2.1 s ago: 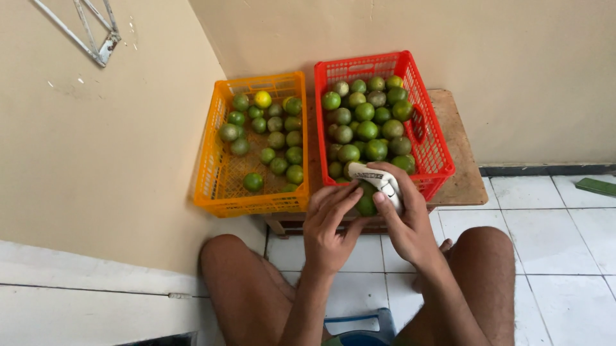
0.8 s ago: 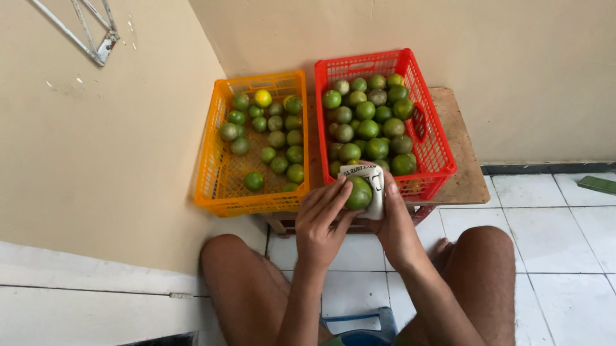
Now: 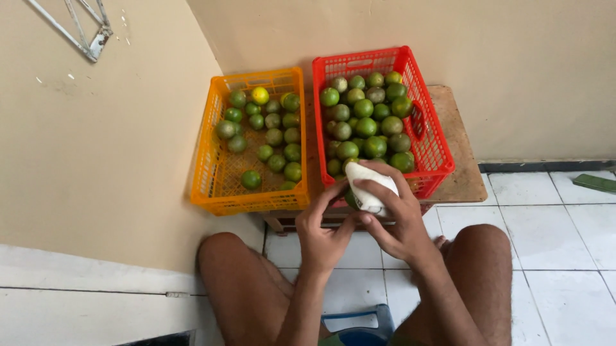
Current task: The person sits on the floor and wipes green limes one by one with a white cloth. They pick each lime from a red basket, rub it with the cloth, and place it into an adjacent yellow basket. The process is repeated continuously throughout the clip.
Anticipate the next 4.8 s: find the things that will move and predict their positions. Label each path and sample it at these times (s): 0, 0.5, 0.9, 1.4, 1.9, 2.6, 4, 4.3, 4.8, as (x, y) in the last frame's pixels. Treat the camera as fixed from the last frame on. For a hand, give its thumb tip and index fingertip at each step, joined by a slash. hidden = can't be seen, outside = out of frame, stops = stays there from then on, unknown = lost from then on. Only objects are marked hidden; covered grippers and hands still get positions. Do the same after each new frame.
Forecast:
white cloth with black print: (372, 186) (366, 187) (371, 177) (375, 174) (369, 185) (357, 186) (358, 185) (369, 177) (368, 192)
green lime: (356, 197) (360, 196) (364, 195) (367, 198) (349, 193) hidden (344, 193) (363, 199) (354, 204)
left hand: (368, 210)/(348, 182) (369, 209)/(347, 190) (365, 208)/(351, 187) (376, 218)/(366, 180) (357, 208)/(343, 182) (352, 199)/(342, 186) (363, 208)/(340, 188) (367, 208)/(358, 188) (372, 215)/(356, 191)
right hand: (363, 214)/(355, 182) (365, 207)/(348, 186) (383, 179)/(362, 165) (375, 175)/(366, 156) (361, 210)/(355, 185) (350, 207)/(337, 183) (353, 201)/(353, 170) (378, 176)/(373, 158) (368, 218)/(353, 194)

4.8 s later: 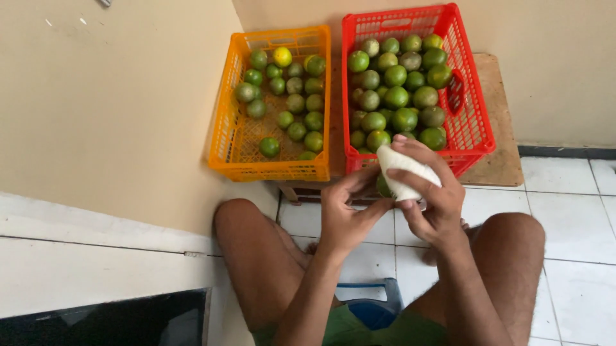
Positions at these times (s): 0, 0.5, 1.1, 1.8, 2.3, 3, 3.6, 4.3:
white cloth with black print: (406, 173) (416, 163) (435, 157) (429, 140) (505, 145) (497, 143) (473, 140) (458, 140)
green lime: (387, 185) (404, 186) (414, 174) (409, 156) (440, 149) (443, 154) stops
green lime: (269, 147) (269, 147) (269, 147) (269, 147) (269, 147) (269, 147) (291, 135) (316, 120)
left hand: (405, 198)/(389, 170) (411, 202)/(396, 170) (414, 188)/(405, 159) (418, 175)/(407, 136) (437, 158)/(446, 140) (411, 137)/(413, 133) (281, 164)/(264, 142) (329, 135)/(305, 105)
right hand: (404, 203)/(388, 174) (426, 176)/(403, 153) (441, 180)/(424, 145) (438, 148)/(424, 127) (526, 148)/(516, 129) (524, 149)/(521, 127) (490, 145)/(484, 125) (462, 145)/(468, 123)

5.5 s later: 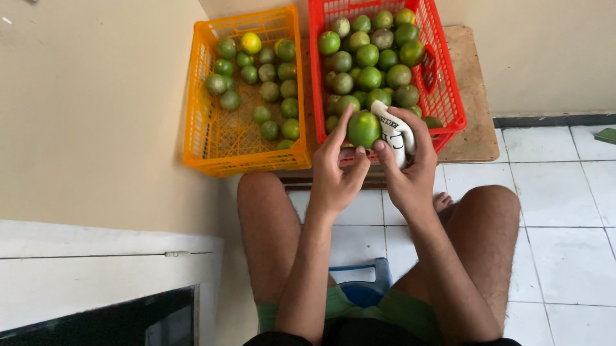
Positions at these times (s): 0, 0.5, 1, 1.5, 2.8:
white cloth with black print: (394, 133) (391, 136) (391, 136) (397, 134) (408, 152)
green lime: (364, 129) (361, 133) (362, 134) (365, 129) (385, 159)
left hand: (363, 149)/(350, 104) (359, 158)/(350, 104) (359, 159)/(351, 104) (371, 145)/(353, 109) (390, 172)/(384, 136)
right hand: (376, 140)/(392, 110) (367, 148)/(388, 115) (366, 149)/(389, 116) (374, 144)/(396, 114) (400, 181)/(395, 135)

